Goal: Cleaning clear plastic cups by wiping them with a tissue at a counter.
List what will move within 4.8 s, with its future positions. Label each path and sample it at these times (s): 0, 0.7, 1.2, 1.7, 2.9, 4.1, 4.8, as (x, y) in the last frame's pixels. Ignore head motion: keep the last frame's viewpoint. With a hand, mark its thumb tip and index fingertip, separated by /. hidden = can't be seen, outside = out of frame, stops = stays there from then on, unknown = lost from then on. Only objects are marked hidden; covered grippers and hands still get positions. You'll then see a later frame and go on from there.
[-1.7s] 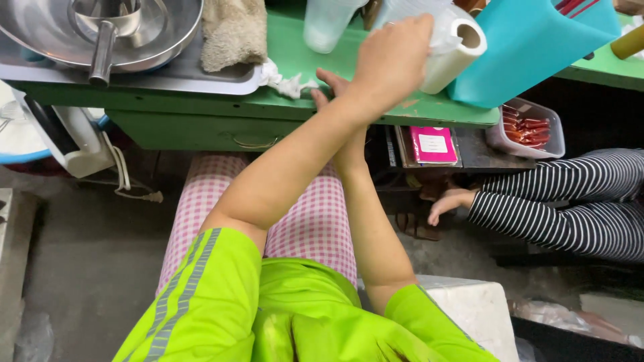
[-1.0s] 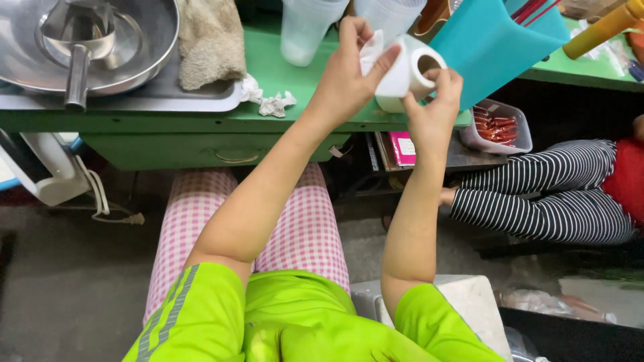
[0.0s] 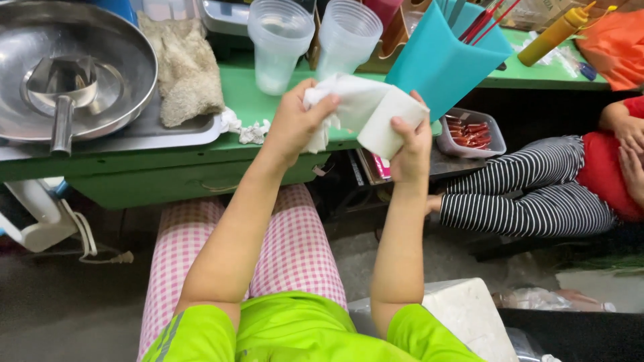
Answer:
white tissue roll: (392, 123) (414, 138) (412, 141) (406, 137) (389, 113) stops
piece of white tissue: (330, 103) (335, 113) (334, 114) (264, 108) (311, 162) (401, 183) (385, 186)
clear plastic cup: (279, 38) (279, 38) (279, 38) (279, 38) (279, 38) (293, 44) (283, 34)
left hand: (342, 98)/(332, 102) (332, 87)/(321, 92) (309, 103)/(309, 97) (237, 107)/(233, 100) (310, 129)/(318, 119) (284, 5)/outside (260, 3)/(259, 9)
right hand: (391, 117)/(415, 93) (425, 141)/(417, 95) (408, 144)/(427, 94) (399, 152)/(410, 81) (291, 199)/(328, 129) (403, 192)/(408, 173) (388, 196)/(391, 176)

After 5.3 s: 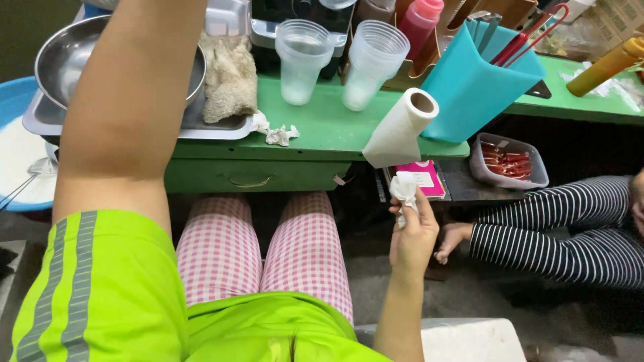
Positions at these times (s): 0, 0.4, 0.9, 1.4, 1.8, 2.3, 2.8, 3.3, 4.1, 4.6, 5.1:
piece of white tissue: (404, 193) (443, 183) (436, 172) (365, 148) (342, 149) (320, 153) (329, 156) (331, 167) (327, 185) (342, 180) (318, 197)
clear plastic cup: (319, 72) (333, 99) (358, 150) (332, 144) (312, 157) (296, 163) (297, 172) (304, 187) (299, 205) (298, 219) (300, 211)
right hand: (403, 204)/(412, 184) (464, 191)/(450, 173) (437, 183)/(447, 169) (352, 162)/(361, 150) (335, 158)/(343, 148) (302, 173)/(322, 162) (316, 178)/(328, 167) (322, 179)/(336, 168) (319, 186)/(315, 159) (335, 183)/(323, 162) (317, 196)/(307, 177)

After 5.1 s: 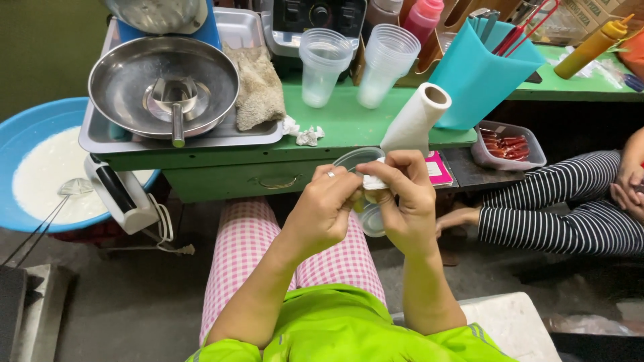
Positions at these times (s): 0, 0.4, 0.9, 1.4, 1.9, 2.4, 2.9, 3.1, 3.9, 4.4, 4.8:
piece of white tissue: (374, 179) (398, 177) (390, 172) (414, 179) (389, 177) (385, 185) (388, 188) (392, 191) (414, 190) (412, 188) (422, 185)
clear plastic cup: (366, 191) (377, 200) (382, 210) (385, 217) (370, 196) (373, 200) (383, 195) (388, 198) (402, 208) (417, 232) (396, 206)
left hand: (353, 190)/(362, 201) (365, 205)/(372, 215) (371, 219)/(374, 232) (364, 237)/(381, 203) (342, 178)/(356, 160) (382, 197)/(372, 199) (371, 193)/(369, 206) (373, 198)/(371, 213) (388, 211)/(380, 225) (401, 242)/(396, 251) (375, 200)/(371, 178)
right hand: (374, 178)/(362, 163) (397, 177)/(379, 171) (400, 170)/(383, 174) (422, 176)/(407, 185) (384, 179)/(376, 176) (384, 184)/(373, 177) (382, 193)/(383, 172) (396, 190)/(384, 180) (412, 193)/(397, 189) (420, 192)/(411, 193) (423, 185)/(405, 184)

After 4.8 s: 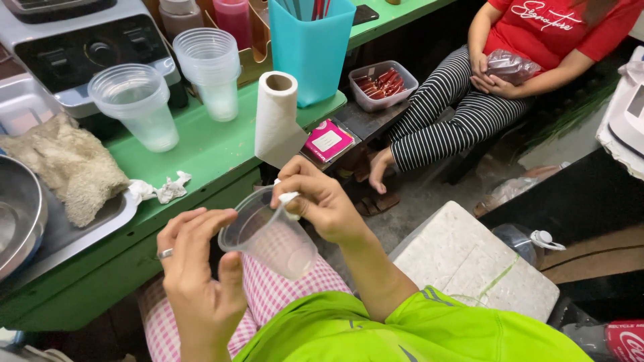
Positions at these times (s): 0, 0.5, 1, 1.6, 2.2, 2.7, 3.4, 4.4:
piece of white tissue: (288, 199) (253, 227) (286, 218) (241, 220) (243, 209) (253, 207) (252, 231) (267, 176)
clear plastic cup: (272, 236) (258, 252) (271, 268) (243, 253) (222, 249) (218, 241) (282, 269) (159, 256)
left hand: (237, 254)/(234, 220) (242, 239)/(247, 260) (257, 289)/(262, 303) (220, 238)/(233, 248) (229, 251)/(215, 244) (254, 266)/(244, 267) (262, 341)/(267, 316) (82, 279)/(135, 271)
right hand: (286, 201)/(274, 205) (252, 231)/(239, 226) (293, 221)/(277, 228) (237, 226)/(229, 219) (235, 212)/(231, 209) (255, 210)/(266, 198) (267, 230)/(248, 223) (279, 174)/(258, 164)

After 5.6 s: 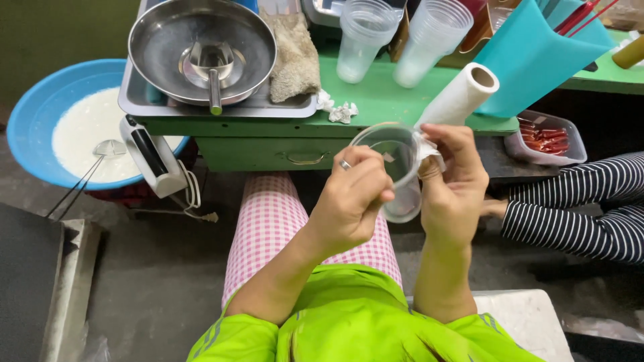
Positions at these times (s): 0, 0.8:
piece of white tissue: (428, 152) (415, 171)
right hand: (420, 146)/(425, 134) (405, 168)/(419, 158)

